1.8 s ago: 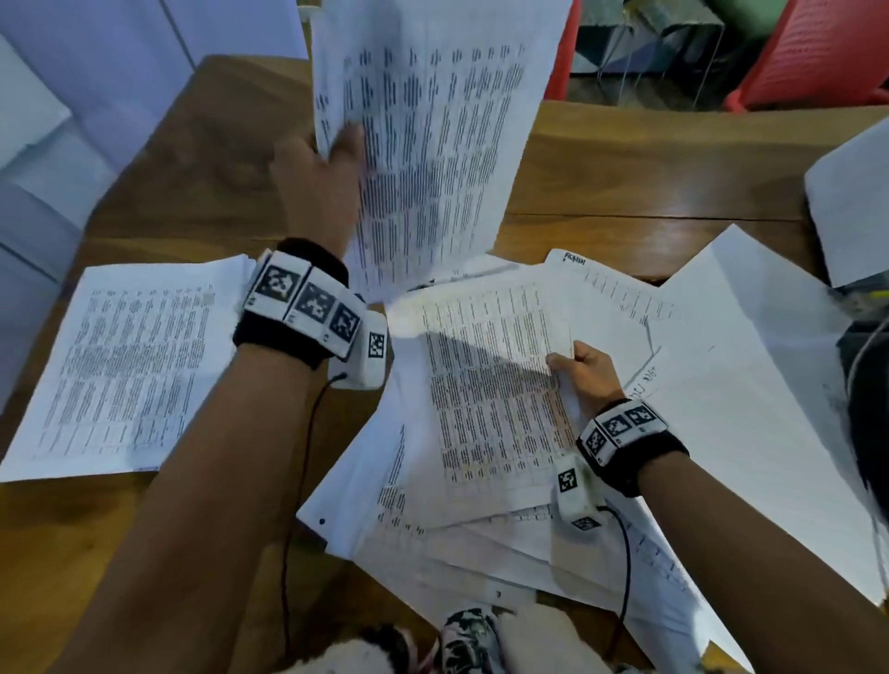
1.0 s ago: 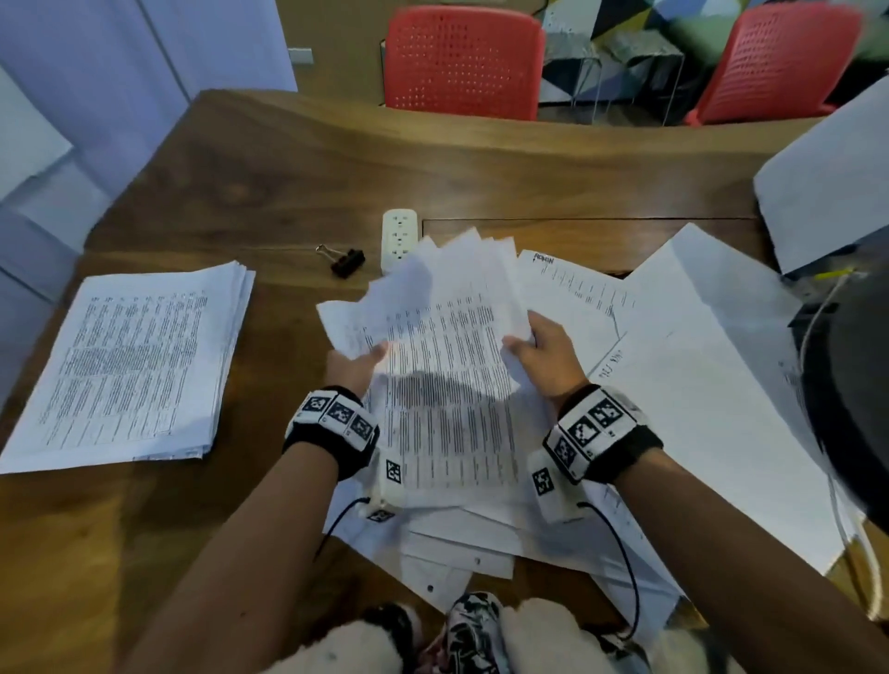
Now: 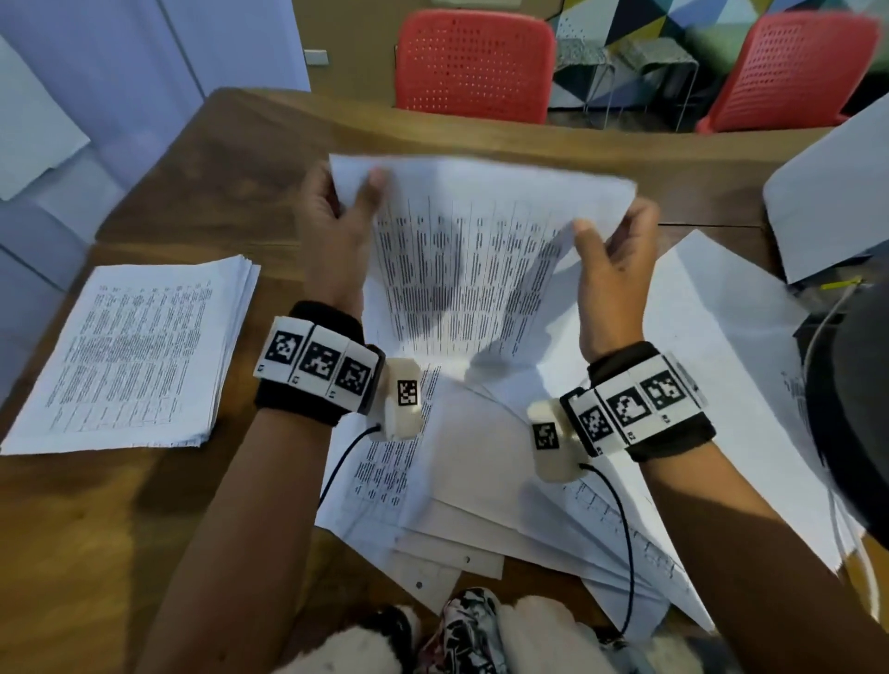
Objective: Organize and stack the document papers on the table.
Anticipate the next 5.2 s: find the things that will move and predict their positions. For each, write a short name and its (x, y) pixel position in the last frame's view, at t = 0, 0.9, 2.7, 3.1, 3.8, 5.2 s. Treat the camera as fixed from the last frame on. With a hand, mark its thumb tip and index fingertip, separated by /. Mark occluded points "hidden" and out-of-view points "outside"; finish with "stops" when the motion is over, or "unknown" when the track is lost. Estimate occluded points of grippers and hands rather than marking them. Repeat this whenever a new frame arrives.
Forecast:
bunch of printed table sheets: (475, 257) (425, 250) hidden hidden hidden hidden
bunch of printed task list sheets: hidden hidden (522, 334) (522, 334) (550, 326) (488, 353)
left hand: (390, 170)/(375, 160) (356, 309)/(363, 301) (285, 324)/(282, 320) (437, 375)/(417, 371) (546, 377)/(530, 377) (521, 373)/(508, 385)
right hand: (576, 223)/(598, 206) (500, 283)/(501, 251) (379, 357)/(391, 341) (547, 446)/(583, 389) (607, 459)/(607, 421) (586, 346)/(556, 354)

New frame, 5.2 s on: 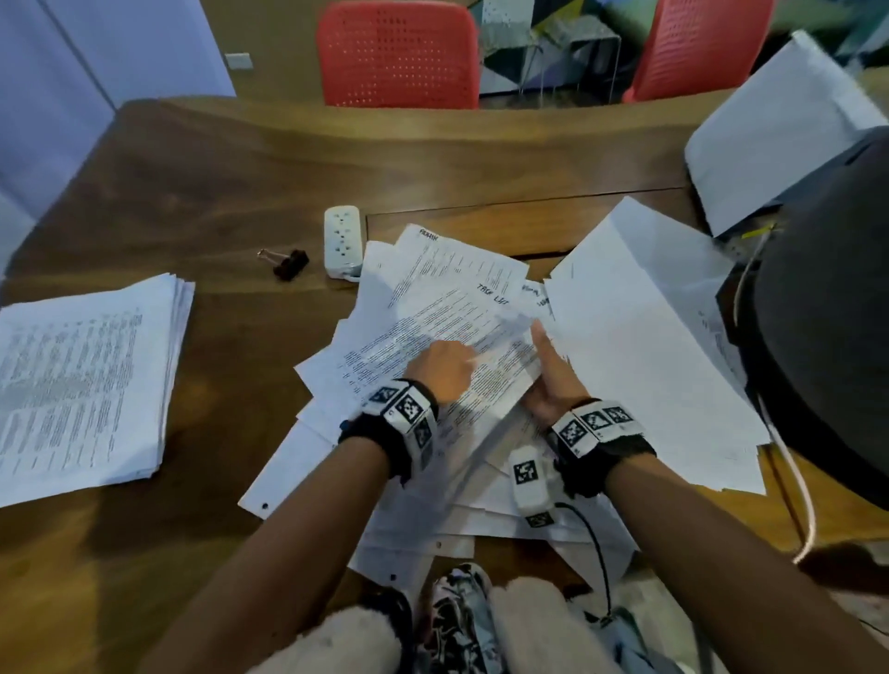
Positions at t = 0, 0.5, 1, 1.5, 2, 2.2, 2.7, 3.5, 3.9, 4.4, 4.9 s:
bunch of printed task list sheets: (438, 341) (456, 298) (447, 330) (456, 323) (464, 139) (437, 109) (416, 241) (369, 355) (407, 390) stops
left hand: (470, 355)/(460, 369) (404, 306)/(361, 297) (392, 329)/(379, 319) (391, 295)/(398, 287) (347, 156)/(339, 124) (314, 136)/(315, 118) (357, 254)/(357, 242) (312, 351)/(295, 357) (365, 335)/(364, 363) (347, 392)/(344, 387) (346, 394)/(342, 392)
right hand: (528, 320)/(504, 331) (514, 311)/(524, 310) (495, 332)/(496, 332) (489, 339)/(488, 340) (507, 216)/(501, 195) (513, 164)/(515, 137) (465, 317)/(490, 285) (498, 339)/(508, 349) (390, 376)/(380, 399) (514, 412)/(526, 366) (533, 238)/(536, 232)

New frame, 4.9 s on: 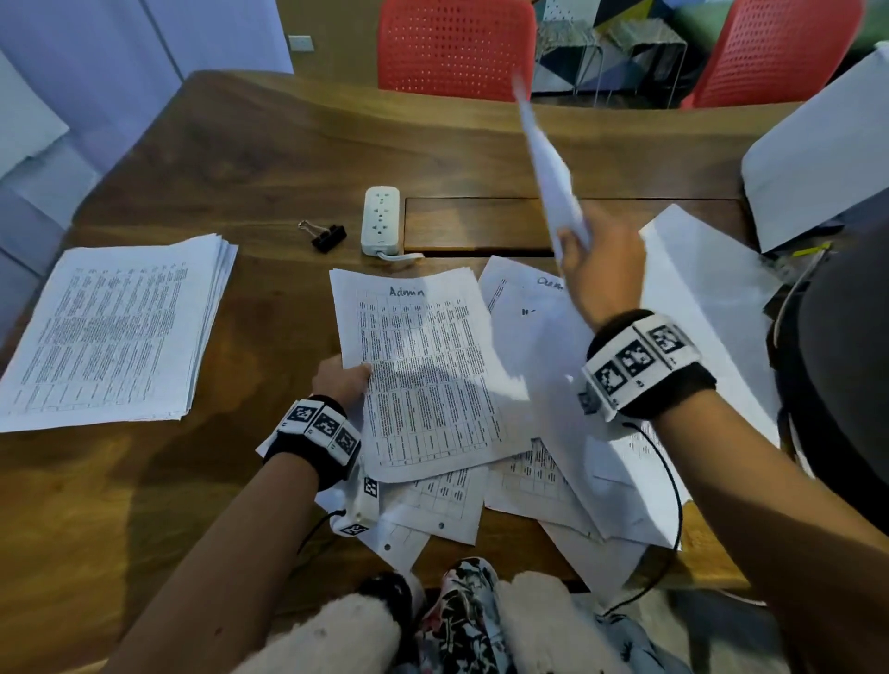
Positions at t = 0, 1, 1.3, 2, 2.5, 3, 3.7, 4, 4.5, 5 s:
thick stack of printed papers: (114, 331) (114, 331) (114, 331) (114, 331) (114, 331) (114, 331) (114, 331) (194, 343) (283, 362) (317, 361)
bunch of printed task list sheets: (428, 371) (427, 383) (395, 296) (440, 259) (437, 271) (205, 215) (120, 329) hidden hidden hidden
left hand: (368, 366)/(364, 365) (390, 384)/(328, 358) (374, 318)/(359, 341) (364, 224)/(358, 210) (362, 307)/(368, 295) (108, 210)/(103, 201) (26, 327)/(37, 313) (80, 341)/(59, 325) (202, 365)/(176, 344) (271, 352)/(228, 315)
right hand: (570, 228)/(573, 223) (484, 377)/(504, 373) (458, 328)/(452, 311) (520, 270)/(531, 222) (515, 295)/(515, 240) (296, 270)/(304, 260) (194, 361)/(193, 352) (203, 361)/(226, 342) (311, 381)/(345, 371) (387, 366)/(411, 350)

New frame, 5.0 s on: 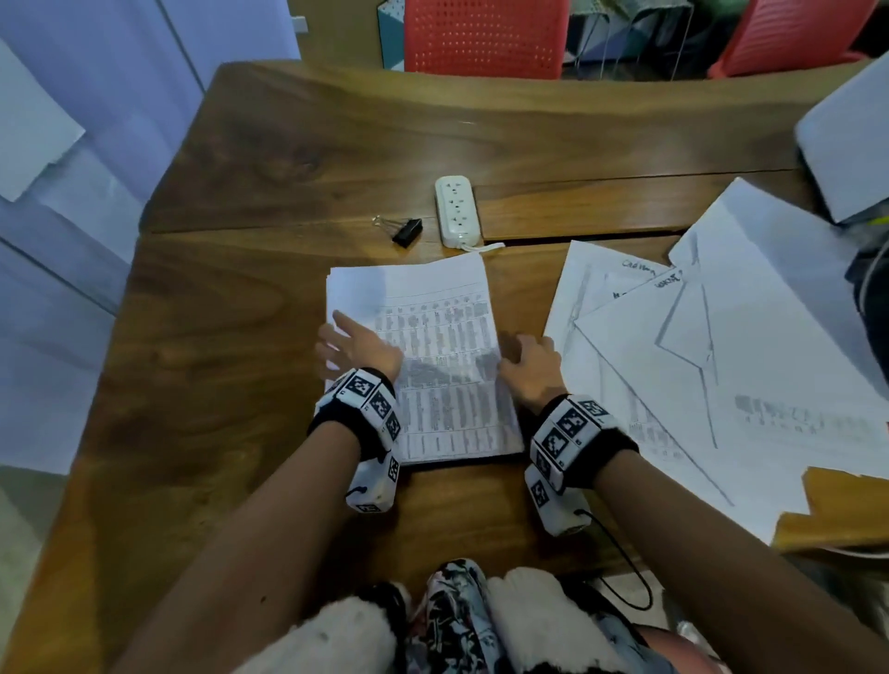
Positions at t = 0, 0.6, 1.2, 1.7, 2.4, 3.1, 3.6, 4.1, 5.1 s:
bunch of printed sheets headed Admin: hidden (674, 361) (632, 328) (619, 320) (681, 301) (629, 327) (676, 299) (640, 315) (675, 306)
left hand: (384, 352)/(335, 318) (627, 350)/(615, 367) (581, 308)/(549, 332) (567, 322)/(545, 332) (574, 329)/(551, 319) (544, 354)/(534, 359) (542, 314)/(527, 325) (562, 291)/(575, 291) (589, 321)/(554, 328)
right hand: (503, 358)/(517, 340) (688, 361)/(722, 328) (645, 356)/(632, 368) (686, 337)/(677, 351) (782, 274)/(818, 282) (684, 355)/(701, 325) (813, 288)/(800, 293) (691, 342)/(694, 317) (734, 338)/(740, 333)

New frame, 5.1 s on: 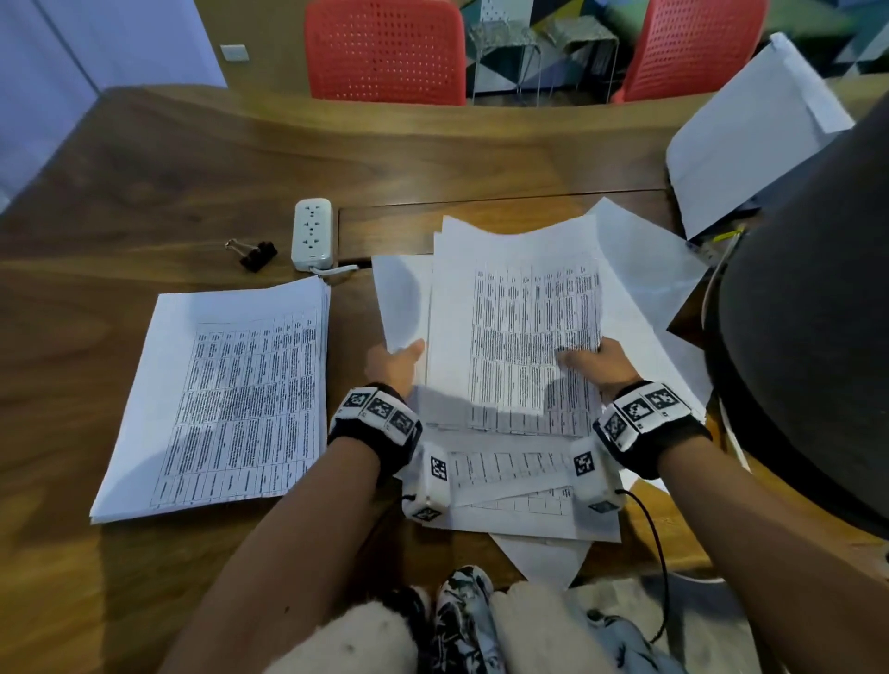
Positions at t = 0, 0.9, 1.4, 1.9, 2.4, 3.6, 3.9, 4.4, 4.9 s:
bunch of printed sheets headed Admin: (507, 327) (484, 335) (488, 401) (442, 339) (522, 152) (454, 270) (324, 200) (236, 377) hidden
left hand: (422, 344)/(398, 352) (502, 310)/(501, 317) (450, 357)/(425, 329) (447, 349)/(393, 344) (404, 193)/(407, 181) (399, 298)/(390, 277) (227, 218)/(239, 206) (154, 370)/(150, 361) (201, 380)/(148, 347)
right hand: (558, 358)/(575, 353) (539, 304)/(517, 315) (546, 377)/(567, 359) (480, 363)/(473, 358) (614, 188)/(663, 158) (527, 308)/(521, 281) (437, 273)/(428, 274) (315, 397)/(315, 383) (362, 388)/(376, 353)

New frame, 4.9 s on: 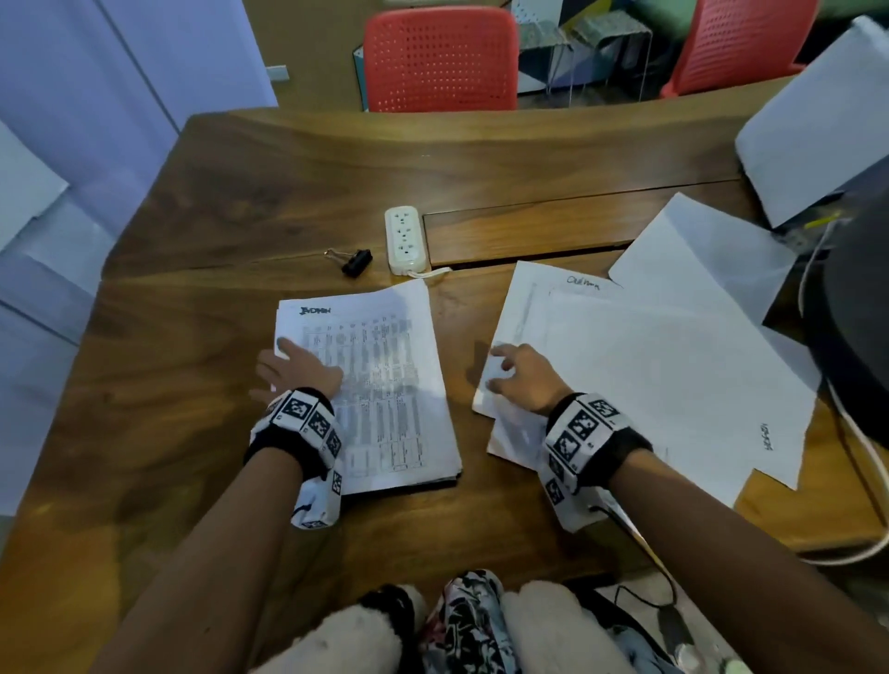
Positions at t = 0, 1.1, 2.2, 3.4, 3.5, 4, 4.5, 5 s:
thin bunch of printed sheets: (639, 382) (675, 349) (626, 278) (545, 339) (539, 344) (543, 359) (517, 342) (525, 342)
white sheet marked HR: hidden hidden (690, 220) (690, 220) (690, 220) (690, 220) (660, 221) (634, 206)
left hand: (330, 377)/(282, 349) (599, 362)/(548, 354) (584, 283)/(574, 274) (503, 342)/(487, 351) (505, 333)/(491, 344) (482, 336)/(477, 337) (464, 328)/(452, 319) (466, 332)/(463, 323)
right hand: (483, 381)/(488, 348) (713, 321)/(678, 291) (702, 268)/(716, 231) (680, 255)/(703, 220) (609, 301)/(621, 270) (594, 281)/(599, 289) (606, 277)/(608, 250) (626, 212)/(609, 211)

